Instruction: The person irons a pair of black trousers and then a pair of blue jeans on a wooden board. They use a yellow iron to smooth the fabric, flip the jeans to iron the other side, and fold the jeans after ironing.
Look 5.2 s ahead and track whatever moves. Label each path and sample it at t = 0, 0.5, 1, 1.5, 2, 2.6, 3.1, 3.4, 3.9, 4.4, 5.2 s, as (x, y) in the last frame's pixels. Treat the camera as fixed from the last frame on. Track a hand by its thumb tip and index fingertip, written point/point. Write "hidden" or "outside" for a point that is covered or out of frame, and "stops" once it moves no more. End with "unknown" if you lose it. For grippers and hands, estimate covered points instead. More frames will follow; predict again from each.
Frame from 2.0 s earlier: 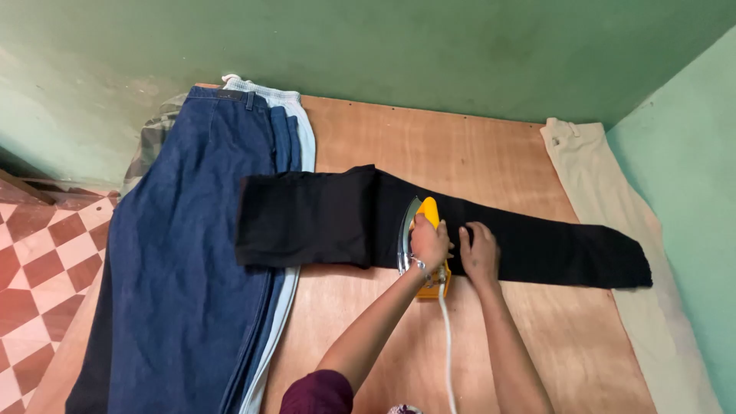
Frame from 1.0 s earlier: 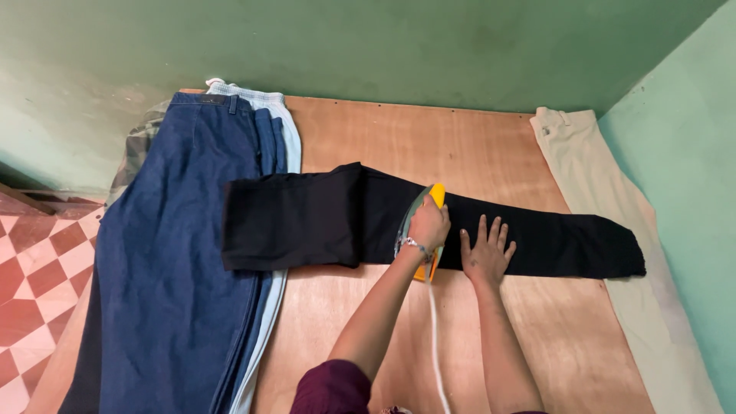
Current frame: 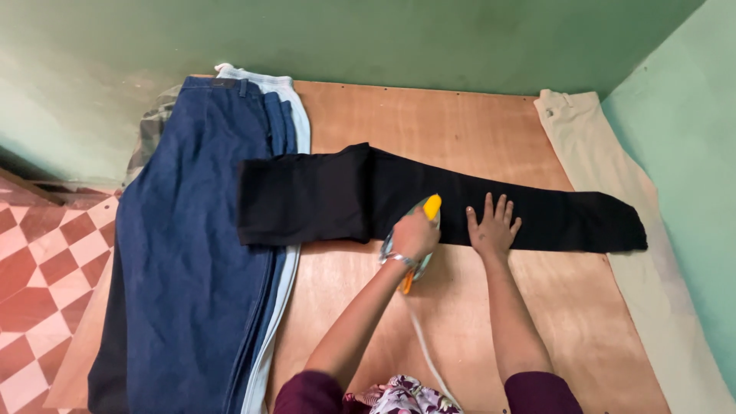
yellow iron: (412, 244) (252, 279) (248, 274) (241, 266) (264, 264) stops
black trousers: (449, 209) (449, 209) (439, 205) (441, 205) (443, 204) (451, 202) (441, 207) (435, 208) (439, 200) (485, 252) outside
left hand: (434, 226)/(421, 215) (202, 286)/(228, 281) (194, 281)/(228, 275) (202, 265)/(180, 265) (371, 231)/(361, 215) (388, 235)/(370, 217) (374, 252)/(352, 236) (359, 236)/(327, 239) (345, 202)/(347, 205) (381, 193)/(385, 187) (633, 101)/(591, 112)
right hand: (469, 209)/(492, 194) (285, 217)/(288, 206) (334, 190)/(325, 174) (482, 231)/(496, 222) (382, 216)/(388, 202) (635, 197)/(628, 194) (611, 241)/(623, 243) (516, 265)/(514, 258) (511, 204)/(504, 203) (658, 319)/(654, 308) outside

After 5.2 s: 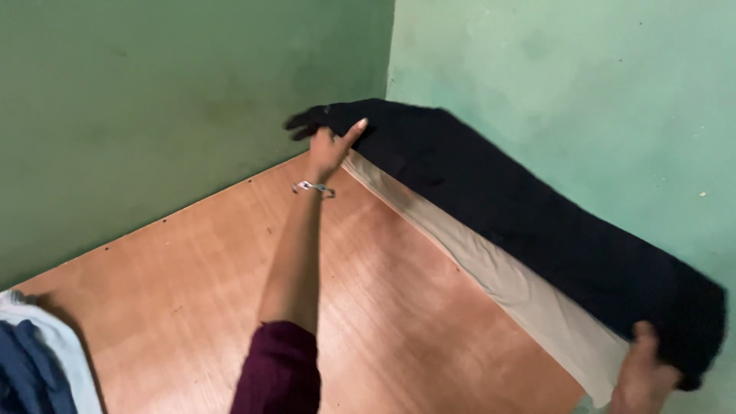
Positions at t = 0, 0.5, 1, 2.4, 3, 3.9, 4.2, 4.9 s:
black trousers: (512, 213) (388, 302) stops
dark blue jeans: (11, 380) (11, 380) (11, 380) outside (174, 407) (193, 411) outside (160, 390)
left hand: (360, 129)/(341, 150) (318, 313)/(318, 306) outside outside outside (215, 347)/(222, 338) (164, 345)/(182, 327) outside
right hand: (636, 329)/(649, 335) (392, 334)/(404, 308) outside/(226, 406) outside (229, 236)/(218, 227) outside/(231, 392) (297, 381)/(302, 352) (392, 301)/(390, 285)

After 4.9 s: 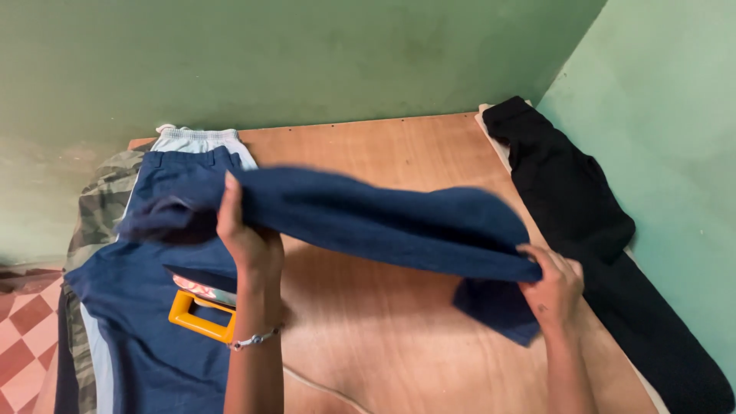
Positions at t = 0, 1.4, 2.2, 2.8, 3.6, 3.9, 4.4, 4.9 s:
yellow iron: (209, 308) (214, 317) (306, 321) (362, 258) (335, 262) (333, 262) (421, 257) (429, 256)
dark blue jeans: (368, 224) (346, 240) stops
left hand: (230, 181)/(256, 171) (213, 331)/(194, 346) (311, 324)/(287, 285) (291, 253)/(281, 244) (163, 264)/(132, 270) (243, 248)/(215, 235) (332, 260)/(317, 242) (393, 261)/(382, 238)
right hand: (519, 264)/(527, 250) (401, 292)/(396, 274) (422, 286)/(424, 279) (374, 236)/(374, 232) (328, 250)/(326, 241) (325, 246)/(334, 237) (415, 238)/(422, 234) (424, 238)/(430, 228)

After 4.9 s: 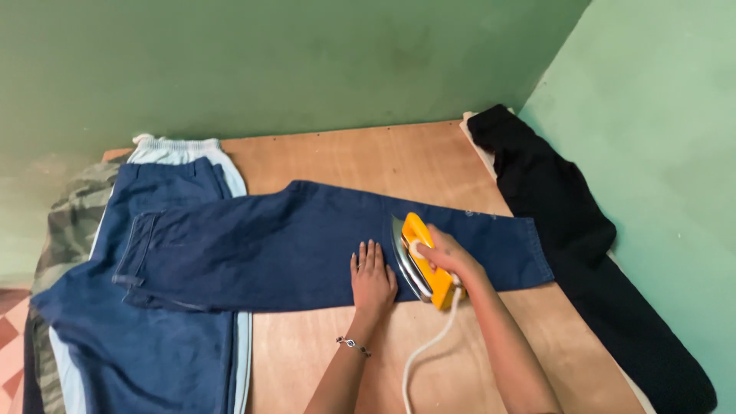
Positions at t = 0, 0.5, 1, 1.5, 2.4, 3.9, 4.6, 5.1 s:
yellow iron: (423, 260) (442, 251) (448, 259) (451, 260) (492, 260) (479, 262) (492, 264) (497, 258)
left hand: (387, 265)/(376, 243) (388, 265)/(378, 244) (401, 268)/(391, 253) (475, 244)/(456, 218) (520, 240)/(507, 217) (507, 246)/(509, 231) (516, 251)/(527, 229) (523, 248)/(529, 222)
right hand: (418, 242)/(423, 232) (435, 225)/(442, 229) (521, 263)/(536, 253) (528, 259)/(534, 253) (533, 265)/(534, 256) (532, 267)/(531, 256) (540, 271)/(535, 268) (540, 273)/(534, 270)

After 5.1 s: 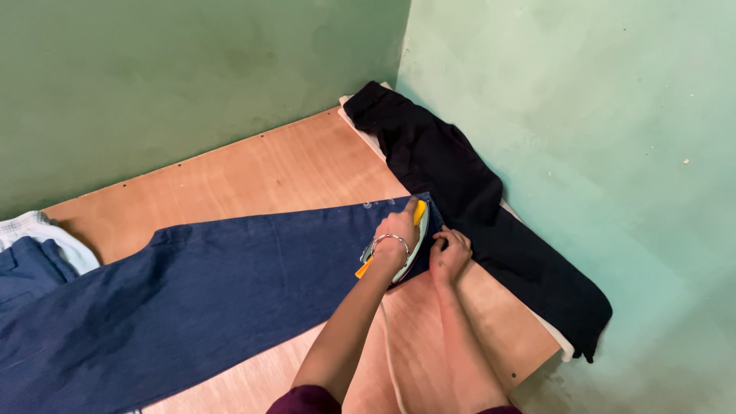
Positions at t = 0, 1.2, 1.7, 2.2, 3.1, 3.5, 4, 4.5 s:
yellow iron: (396, 243) (389, 242) (393, 257) (391, 260) (399, 258) (400, 266) (396, 266) (395, 263)
left hand: (414, 226)/(413, 198) (421, 233)/(422, 209) (425, 237)/(423, 218) (426, 241)/(420, 228) (432, 244)/(430, 227) (429, 260)/(433, 234) (421, 255)/(425, 227) (420, 255)/(420, 230)
right hand: (442, 240)/(436, 239) (441, 241)/(435, 240) (457, 240)/(454, 229) (461, 244)/(459, 235) (470, 240)/(465, 234) (465, 240)/(458, 237) (471, 237)/(463, 233) (449, 231)/(449, 232)

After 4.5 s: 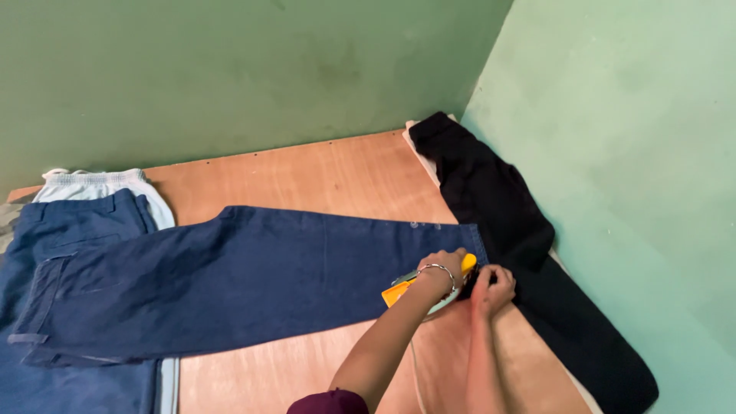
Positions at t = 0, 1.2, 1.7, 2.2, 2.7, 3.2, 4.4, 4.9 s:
yellow iron: (431, 284) (395, 263) (340, 269) (345, 255) (308, 270) (295, 239) (334, 240) (309, 292)
left hand: (458, 282)/(462, 259) (420, 247)/(411, 228) (351, 249)/(347, 226) (359, 231)/(357, 221) (320, 248)/(319, 232) (303, 217)/(301, 199) (347, 216)/(348, 201) (326, 288)/(345, 260)
right hand: (488, 267)/(488, 268) (428, 256)/(435, 236) (420, 250)/(437, 234) (379, 252)/(390, 235) (373, 251)/(387, 231) (370, 251)/(387, 231) (405, 255)/(424, 237) (426, 272)/(444, 250)

